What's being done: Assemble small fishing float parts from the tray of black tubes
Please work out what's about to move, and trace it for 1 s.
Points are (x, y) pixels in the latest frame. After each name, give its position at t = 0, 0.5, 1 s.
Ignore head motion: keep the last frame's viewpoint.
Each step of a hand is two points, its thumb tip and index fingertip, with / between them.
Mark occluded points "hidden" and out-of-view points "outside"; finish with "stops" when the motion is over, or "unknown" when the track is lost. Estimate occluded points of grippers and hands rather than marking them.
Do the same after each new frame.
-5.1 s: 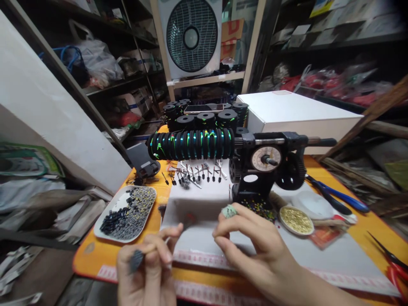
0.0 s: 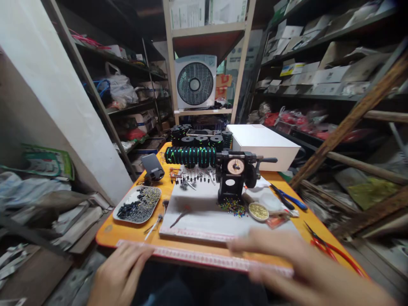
left hand: (150, 260)/(157, 256) (157, 214)/(158, 222) (167, 185)/(167, 180)
right hand: (245, 254)/(237, 232) (190, 153)/(195, 154) (189, 144)/(198, 157)

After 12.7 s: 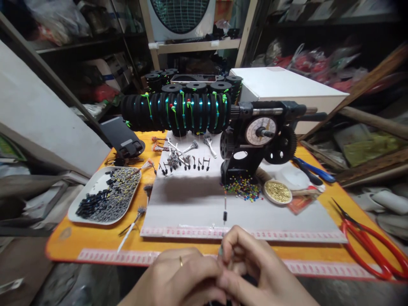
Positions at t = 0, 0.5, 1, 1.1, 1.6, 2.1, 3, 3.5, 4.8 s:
fishing line rig with black tube and small beads: (225, 216) (230, 215) (232, 221) (210, 223) (200, 217) (195, 220) (201, 221) (202, 220) (205, 229)
left hand: (220, 291)/(235, 284) (202, 262)/(201, 258) (219, 260)/(236, 237) (226, 257)/(236, 234) (197, 243)/(205, 256) (189, 246)/(197, 257) (209, 245)/(214, 250) (205, 235)/(205, 247) (205, 235)/(198, 249)

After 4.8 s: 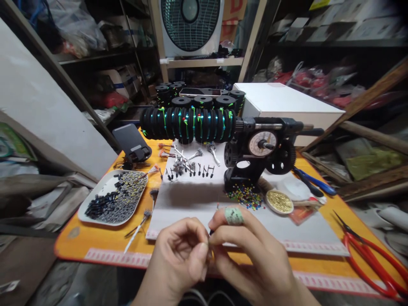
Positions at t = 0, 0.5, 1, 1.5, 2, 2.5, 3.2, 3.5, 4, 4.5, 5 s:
fishing line rig with black tube and small beads: (211, 232) (207, 222) (203, 215) (208, 218) (212, 220) (208, 220) (216, 223) (215, 224) (210, 221) (213, 215) (215, 213)
left hand: (212, 237)/(204, 251) (207, 242)/(210, 250) (204, 250)/(215, 247) (211, 247)/(210, 256) (212, 252)/(209, 259) (213, 253)/(211, 260) (216, 258)/(213, 268) (212, 256)/(211, 266) (212, 256)/(210, 261) (201, 264)/(217, 261) (206, 236)/(212, 229)
right hand: (218, 245)/(211, 250) (218, 240)/(214, 244) (221, 245)/(218, 249) (219, 244)/(214, 254) (234, 256)/(230, 253) (221, 249)/(220, 262) (217, 254)/(218, 266) (214, 256)/(214, 262) (231, 257)/(219, 258) (230, 252)/(229, 265) (232, 253)/(233, 265)

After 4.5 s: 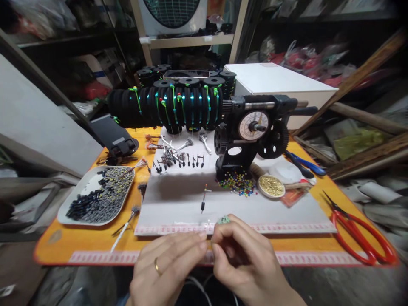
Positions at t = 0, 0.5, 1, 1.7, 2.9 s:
fishing line rig with black tube and small beads: (203, 206) (205, 204) (209, 198) (203, 197) (219, 195)
left hand: (190, 258)/(206, 253) (196, 228)/(200, 221) (191, 229)/(203, 232) (186, 229)/(193, 233) (187, 228)/(196, 231)
right hand: (221, 242)/(219, 255) (223, 242)/(224, 255) (224, 231)/(221, 242) (213, 229)/(212, 238) (223, 230)/(223, 238)

